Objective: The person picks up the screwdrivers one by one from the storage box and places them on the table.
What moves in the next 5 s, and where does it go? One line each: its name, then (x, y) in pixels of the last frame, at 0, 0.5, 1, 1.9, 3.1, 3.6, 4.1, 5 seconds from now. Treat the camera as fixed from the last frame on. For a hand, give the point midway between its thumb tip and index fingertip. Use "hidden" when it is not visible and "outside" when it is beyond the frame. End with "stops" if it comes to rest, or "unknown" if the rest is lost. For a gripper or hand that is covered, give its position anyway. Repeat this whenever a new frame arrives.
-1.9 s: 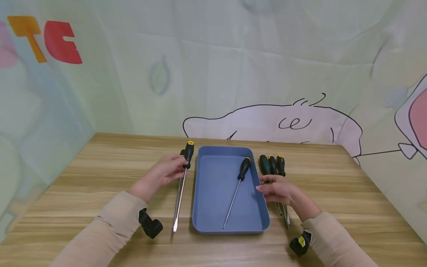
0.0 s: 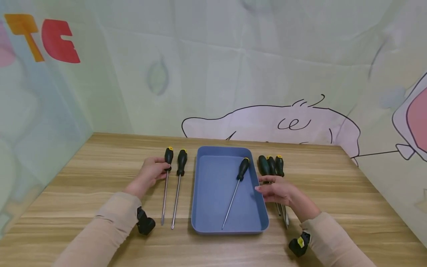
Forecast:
left hand: (161, 163) (161, 163) (161, 164) (158, 162) (173, 159) (179, 158) (187, 158) (199, 158)

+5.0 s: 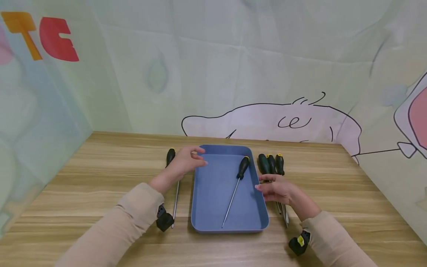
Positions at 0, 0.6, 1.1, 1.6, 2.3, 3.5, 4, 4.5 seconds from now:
left hand: (199, 157) (203, 157) (208, 157) (214, 157) (225, 159) (234, 165) (235, 168) (236, 175)

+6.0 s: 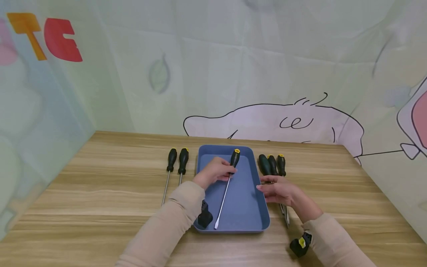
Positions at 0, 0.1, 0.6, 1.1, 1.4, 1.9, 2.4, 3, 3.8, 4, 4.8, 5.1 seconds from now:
black and yellow flathead screwdriver: (228, 185) (226, 184) (224, 181) (222, 179) (219, 179) (214, 178) (210, 179) (199, 180) (190, 179) (186, 179) (171, 182) (167, 182)
left hand: (227, 169) (226, 168) (223, 164) (220, 160) (217, 160) (213, 160) (208, 160) (198, 160) (190, 161) (188, 161) (172, 162) (168, 162)

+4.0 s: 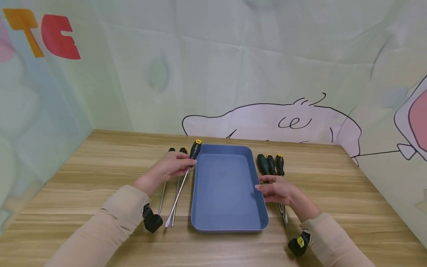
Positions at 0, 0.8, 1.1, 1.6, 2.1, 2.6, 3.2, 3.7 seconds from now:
black and yellow flathead screwdriver: (185, 178) (169, 181) (166, 182) (161, 183) (158, 183) (154, 183) (153, 184) (150, 184)
left hand: (187, 160) (170, 161) (167, 162) (163, 163) (160, 164) (156, 164) (153, 164) (150, 166)

